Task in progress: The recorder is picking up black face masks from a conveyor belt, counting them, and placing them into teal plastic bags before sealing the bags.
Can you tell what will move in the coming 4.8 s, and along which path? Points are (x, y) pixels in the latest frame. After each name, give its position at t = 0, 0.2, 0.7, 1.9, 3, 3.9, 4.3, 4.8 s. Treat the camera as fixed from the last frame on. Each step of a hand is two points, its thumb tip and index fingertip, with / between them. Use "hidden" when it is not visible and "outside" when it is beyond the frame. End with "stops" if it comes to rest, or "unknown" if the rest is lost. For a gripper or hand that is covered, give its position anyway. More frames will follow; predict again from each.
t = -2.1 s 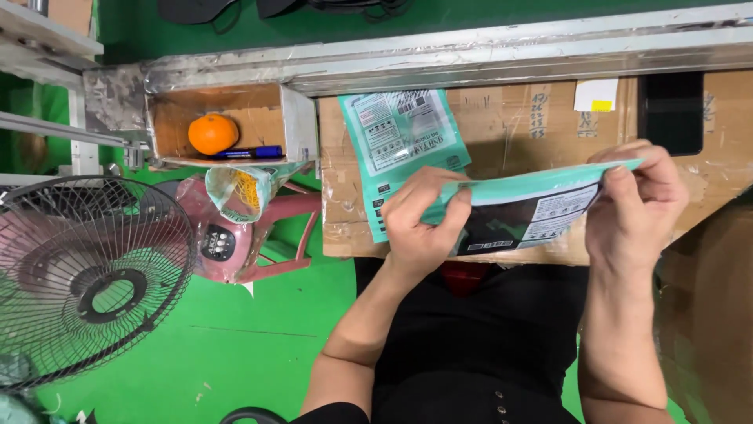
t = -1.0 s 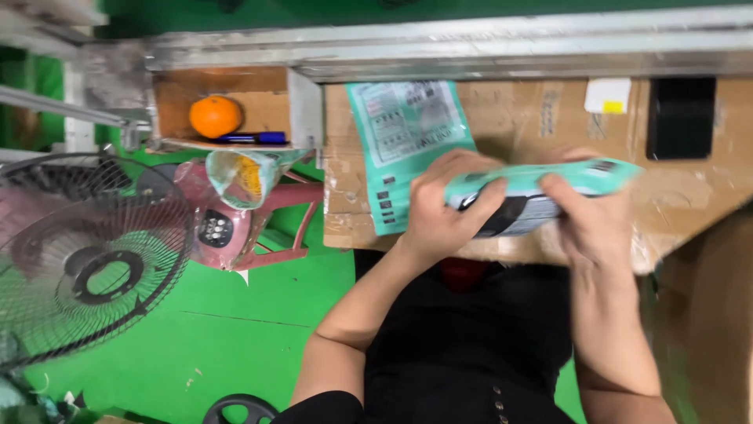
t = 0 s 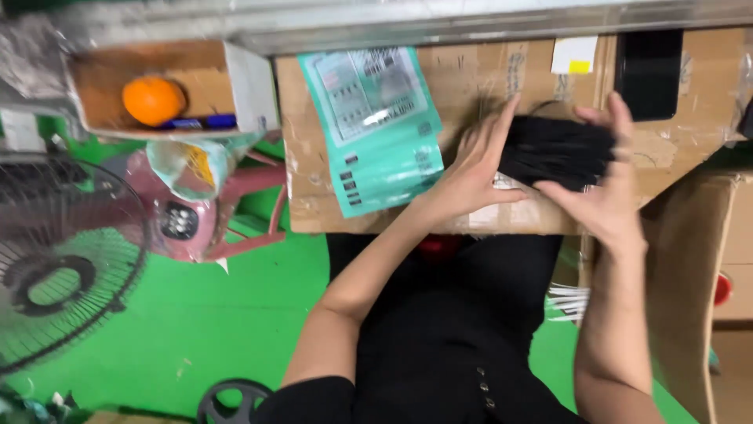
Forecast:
stack of black face masks: (558, 151) (569, 160) (576, 138) (485, 194) (531, 134) (461, 293) (435, 258) hidden
teal plastic mask bag: (374, 104) (374, 104) (374, 104) (446, 112) (513, 96) (512, 199) (503, 188) outside
left hand: (531, 198)/(513, 94) (543, 193)/(523, 98) (526, 168)/(528, 111) (469, 184)/(467, 181) (510, 242)/(518, 220) (416, 208)/(414, 196) (421, 189)/(418, 174) outside
right hand: (542, 184)/(616, 102) (536, 177)/(619, 119) (594, 147)/(613, 123) (502, 157)/(520, 150) (550, 190)/(538, 189) (601, 181)/(611, 187) (549, 161)/(560, 160) outside

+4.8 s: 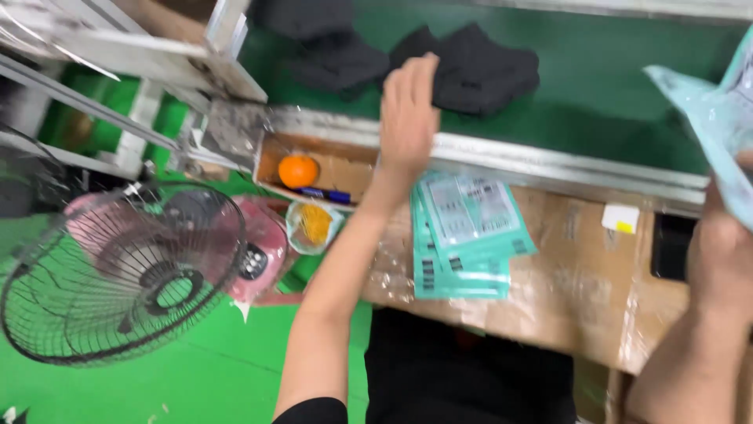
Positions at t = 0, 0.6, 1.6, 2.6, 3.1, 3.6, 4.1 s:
teal plastic mask bag: (720, 124) (750, 114) (750, 114) (750, 114) hidden hidden hidden
stack of black face masks: (468, 71) (472, 21) (611, 297) (503, 236) (524, 278) (539, 259) (544, 214)
teal plastic mask bag: (473, 216) (473, 216) (473, 216) (442, 197) (516, 221) (498, 213) (533, 218)
left hand: (431, 111)/(435, 63) (455, 39)/(464, 22) (589, 311)/(591, 259) (468, 233)/(474, 224) (500, 257)/(502, 251) (516, 270)/(511, 257) (542, 304)/(547, 288)
right hand: (718, 177)/(729, 168) (588, 209)/(594, 189) (585, 317)/(647, 269) (534, 233)/(541, 217) (530, 264)/(545, 255) (543, 253)/(598, 230) (553, 274)/(554, 271)

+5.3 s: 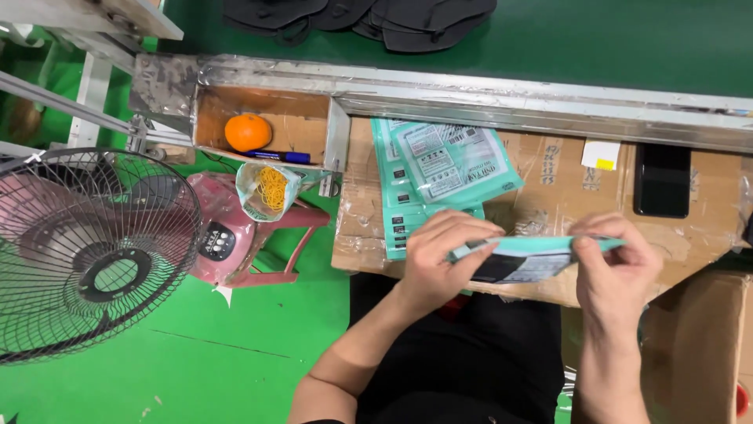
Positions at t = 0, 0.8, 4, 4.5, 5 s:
teal plastic mask bag: (532, 257) hidden outside hidden hidden
stainless steel tumbler: hidden hidden (728, 125) (555, 301) (559, 322)
clear round tumbler lid: hidden hidden outside (601, 299) (593, 322)
left hand: (493, 240)/(495, 232) (421, 169)/(412, 135) (664, 173)/(650, 21) (551, 342)/(533, 257) (552, 350)/(550, 284)
right hand: (580, 238)/(586, 238) (661, 149)/(670, 151) outside (600, 311)/(573, 258) (587, 331)/(565, 306)

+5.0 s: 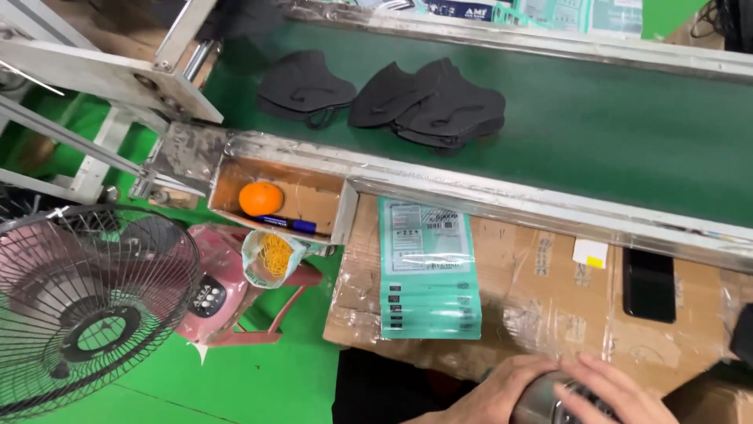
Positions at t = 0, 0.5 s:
right hand: (577, 415)/(556, 387) (561, 413)/(540, 378)

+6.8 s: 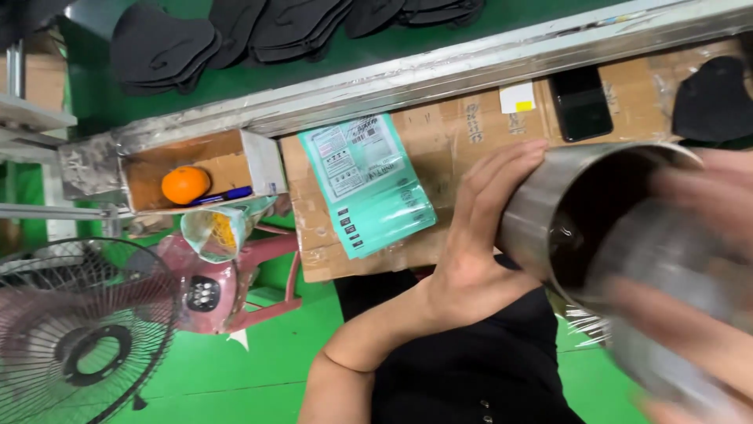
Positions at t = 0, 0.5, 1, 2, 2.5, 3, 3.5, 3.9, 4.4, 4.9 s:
stainless steel tumbler: (588, 224) (577, 203) outside hidden hidden hidden hidden hidden hidden hidden
stack of black face masks: (294, 24) (294, 24) (294, 24) (294, 24) (294, 24) (294, 24) (400, 6) (403, 29) (485, 212) (495, 214)
left hand: (565, 262)/(529, 164) (584, 259)/(539, 148) (496, 96)/(442, 39) (451, 96)/(432, 88) (464, 51)/(463, 33) (437, 45)/(445, 13) (332, 44)/(327, 20) (350, 17)/outside (473, 203)/(480, 170) (482, 238)/(457, 157)

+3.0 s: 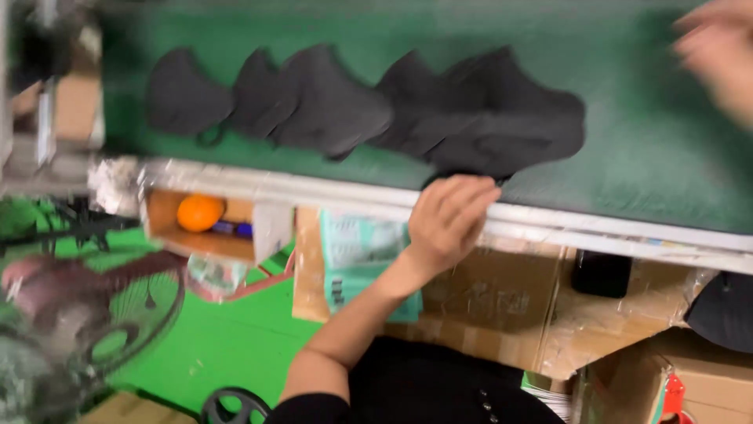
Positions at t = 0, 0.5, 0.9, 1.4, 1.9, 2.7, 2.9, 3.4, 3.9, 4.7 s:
stack of black face masks: (508, 118) (472, 116) (491, 172) (505, 335) (499, 324) (510, 312) (521, 288) (379, 309) (410, 329) (457, 281)
teal plastic mask bag: (362, 245) (362, 245) (362, 245) (362, 245) (362, 245) (362, 245) (345, 237) (331, 260) (363, 297) (430, 270)
left hand: (474, 203)/(488, 187) (382, 147)/(381, 134) (404, 124)/(398, 110) (468, 342)/(476, 338) (475, 340)/(469, 279) (450, 324)/(452, 310) (358, 280)/(357, 271) (357, 286)/(353, 283) (389, 360)/(380, 365) (436, 334)/(447, 323)
right hand: (691, 90)/(704, 53) (466, 137)/(508, 117) (499, 178)/(529, 148) (540, 367)/(536, 326) (480, 334)/(543, 307) (538, 309)/(553, 290) (536, 300)/(541, 279) (392, 302)/(397, 278) (422, 323)/(436, 325) (438, 324)/(439, 320)

